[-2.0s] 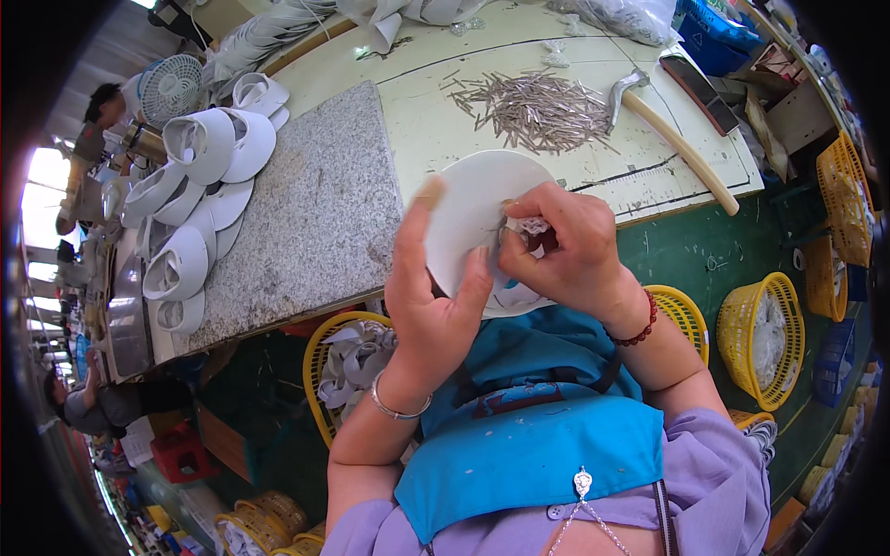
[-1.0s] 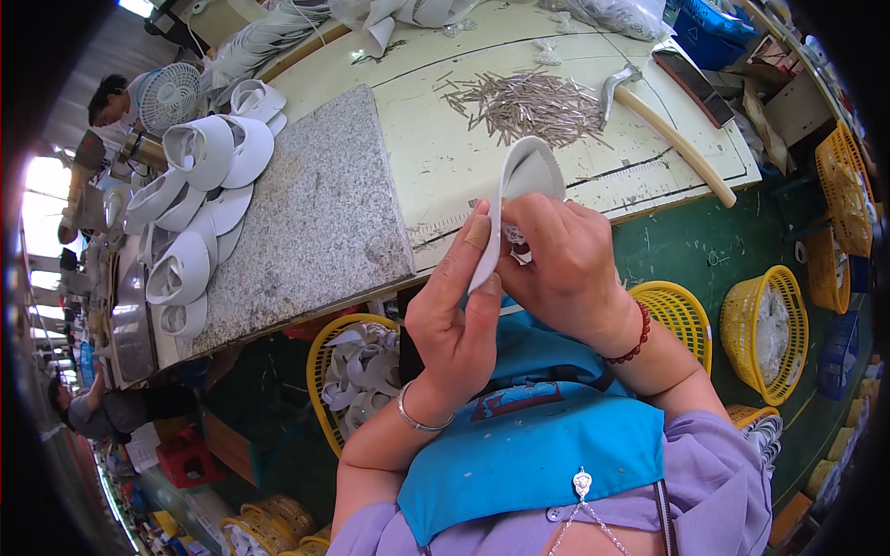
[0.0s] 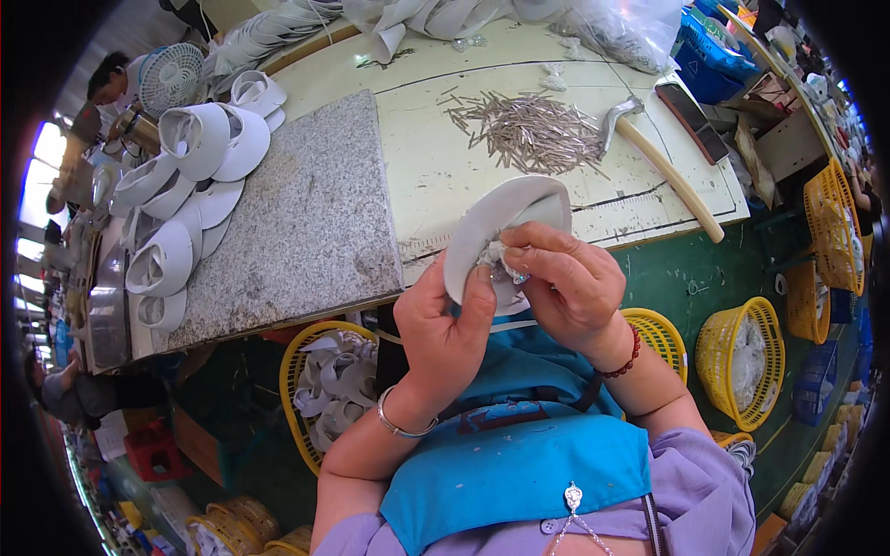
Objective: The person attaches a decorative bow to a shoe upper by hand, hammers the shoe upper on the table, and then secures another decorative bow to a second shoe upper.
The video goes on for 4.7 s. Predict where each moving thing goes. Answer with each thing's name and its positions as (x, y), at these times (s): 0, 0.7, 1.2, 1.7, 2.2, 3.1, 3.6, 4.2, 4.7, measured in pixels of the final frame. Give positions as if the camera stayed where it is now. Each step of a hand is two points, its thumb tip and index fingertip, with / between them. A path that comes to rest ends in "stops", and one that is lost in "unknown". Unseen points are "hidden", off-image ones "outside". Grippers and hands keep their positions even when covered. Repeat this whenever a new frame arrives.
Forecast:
white shoe upper: (501, 227) (497, 233) (497, 239) (496, 246) (492, 240) (524, 245) (527, 252) (362, 218) (363, 236)
wooden-handled hammer: (655, 158) (655, 158) (655, 158) (655, 158) (655, 158) (655, 158) (655, 158) (655, 158) (624, 139)
left hand: (485, 272)/(480, 240) (486, 280)/(482, 243) (487, 278)/(481, 241) (486, 274)/(482, 233) (489, 265)/(491, 231) (505, 274)/(501, 237) (501, 285)/(508, 240) (364, 272)/(373, 242) (379, 306)/(361, 266)
right hand: (519, 271)/(513, 254) (529, 263)/(521, 252) (530, 260)/(523, 253) (531, 264)/(529, 257) (531, 260)/(527, 253) (542, 262)/(534, 251) (545, 265)/(539, 250) (643, 152)/(649, 125) (612, 131)/(599, 126)

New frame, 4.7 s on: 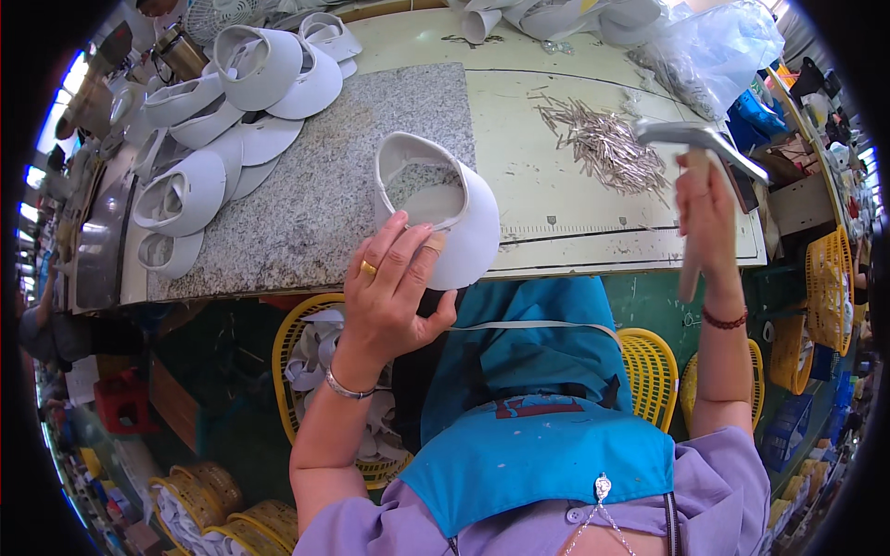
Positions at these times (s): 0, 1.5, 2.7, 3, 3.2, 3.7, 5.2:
white shoe upper: (442, 208) (433, 198) (436, 200) (431, 199) (431, 197) (428, 197) (434, 194)
wooden-handled hammer: (697, 181) (536, 216) (539, 217) (508, 194) (507, 189) (496, 170) (569, 212)
left hand: (443, 284)/(436, 239) (440, 269)/(432, 217) (426, 253)/(434, 210) (430, 251)/(426, 226) (431, 247)/(426, 229) (432, 249)/(429, 237) (433, 244)/(446, 209)
right hand: (686, 170)/(672, 161) (516, 224)/(526, 204) (520, 225)/(528, 204) (492, 209)/(502, 181) (490, 203)/(518, 192) (480, 190)/(510, 183) (547, 204)/(558, 216)

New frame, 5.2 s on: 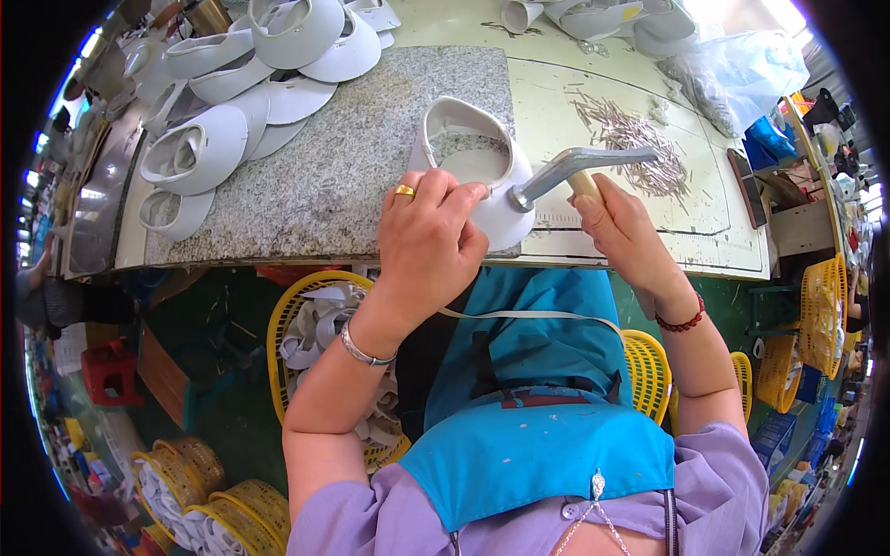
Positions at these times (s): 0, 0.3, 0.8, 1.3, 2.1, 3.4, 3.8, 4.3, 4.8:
white shoe upper: (473, 172) (476, 171) (472, 178) (473, 179) (476, 174) (208, 115) stops
wooden-handled hammer: (598, 206) (593, 206) (591, 204) (562, 195) (572, 181) (720, 235) stops
white shoe upper: hidden hidden hidden hidden hidden outside outside outside (440, 75)
white shoe upper: hidden hidden hidden hidden hidden outside outside (604, 20) (565, 64)
left hand: (461, 224)/(478, 190) (463, 222)/(488, 184) (464, 231)/(486, 194) (464, 231)/(466, 214) (470, 235)/(466, 204) (505, 63)/(507, 33) (535, 1)/(521, 2) outside/(555, 5) (400, 106)/(409, 94)
right hand: (578, 196)/(584, 209) (570, 202)/(582, 205) (567, 203)/(582, 203) (536, 199)/(544, 182) (548, 202)/(548, 179) (702, 212)/(708, 204) (703, 216)/(711, 203) (580, 65)/(589, 21) (583, 97)/(571, 56)

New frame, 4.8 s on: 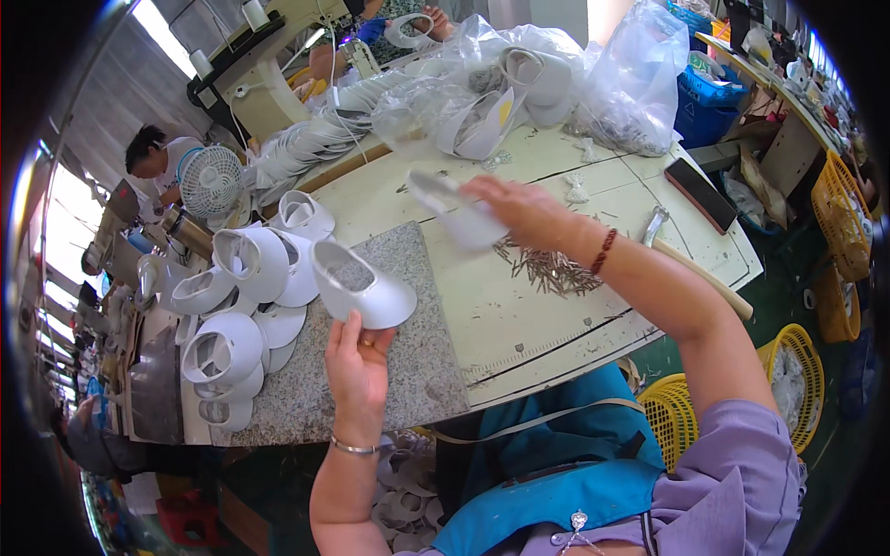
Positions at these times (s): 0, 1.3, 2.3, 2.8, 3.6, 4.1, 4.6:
white shoe upper: (362, 288) (379, 330) stops
white shoe upper: (459, 213) (465, 231) stops
white decorative bow: hidden (531, 299) (531, 308) (533, 305) (529, 314) (534, 322) (538, 332)
thin metal fastening pin: hidden hidden hidden (568, 258) (545, 315) (545, 321) (550, 329)
left hand: (351, 314)/(355, 299) (513, 289)/(519, 274) (528, 312)/(533, 292) (528, 309)/(532, 292) (522, 317)/(528, 301) (528, 326)/(537, 310) (524, 334)/(542, 330)
right hand: (503, 216)/(472, 187) (540, 285)/(530, 273) (570, 256)/(572, 253) (570, 254)/(573, 253) (554, 317)/(549, 314) (553, 327)/(552, 326) (554, 329)/(561, 318)

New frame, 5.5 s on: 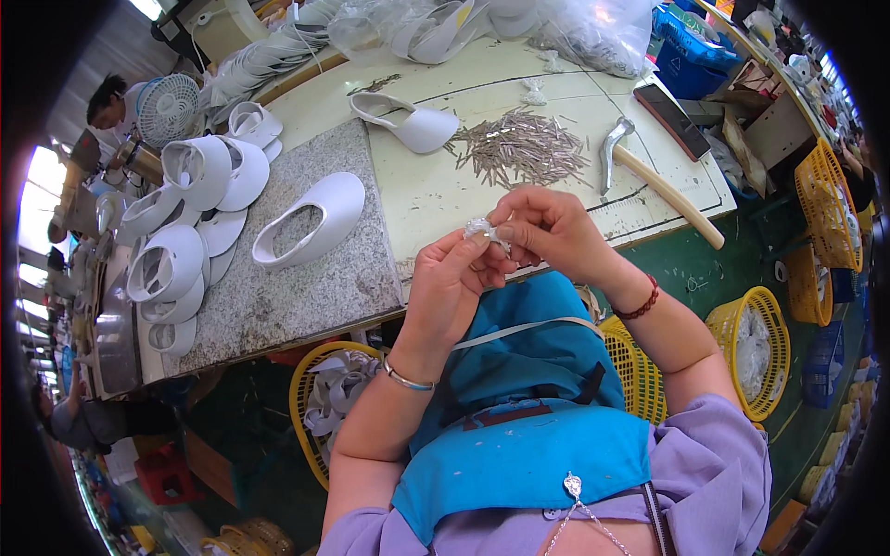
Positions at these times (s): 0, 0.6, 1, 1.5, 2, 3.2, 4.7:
white shoe upper: (313, 221) (313, 221) (313, 221) (313, 221) (311, 212) (431, 234) (450, 250)
white decorative bow: (487, 232) (492, 230) (492, 234) (483, 226) (477, 240) (445, 257) (485, 266)
left hand: (473, 234)/(493, 234) (490, 239)/(493, 217) (490, 241)/(498, 224) (478, 232)/(490, 220) (353, 219)/(327, 191) (414, 240)/(385, 182) (454, 279)/(451, 259)
right hand: (501, 233)/(492, 224) (514, 231)/(486, 197) (502, 244)/(485, 203) (492, 232)/(487, 210) (486, 239)/(485, 229) (459, 255)/(460, 241) (468, 273)/(474, 251)

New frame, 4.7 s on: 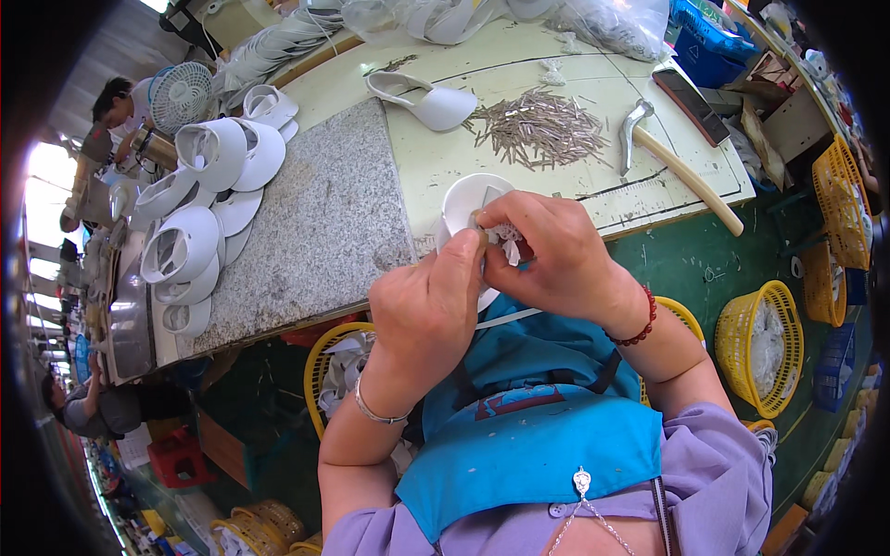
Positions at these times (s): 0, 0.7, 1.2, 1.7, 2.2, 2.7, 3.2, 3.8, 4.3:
white shoe upper: (470, 222) (454, 234) (458, 223) (476, 209) (477, 200) (470, 205) (460, 215) (462, 217) (466, 223)
white decorative bow: (505, 242) (494, 250) (487, 250) (487, 251) (488, 237) (497, 231) (489, 232) (486, 237) (492, 242)
left hand: (472, 255)/(470, 234) (448, 253)/(440, 235) (444, 258)/(441, 232) (451, 271)/(448, 229) (469, 271)/(452, 217) (455, 255)/(456, 215) (463, 239)/(461, 220) (470, 232)/(466, 229) (470, 237)/(464, 223)
right hand: (487, 249)/(493, 226) (484, 244)/(497, 236) (480, 250)/(485, 235) (474, 243)/(489, 236) (476, 233)/(485, 221) (489, 243)/(481, 214) (499, 240)/(488, 219) (502, 239)/(489, 228) (509, 240)/(505, 234)

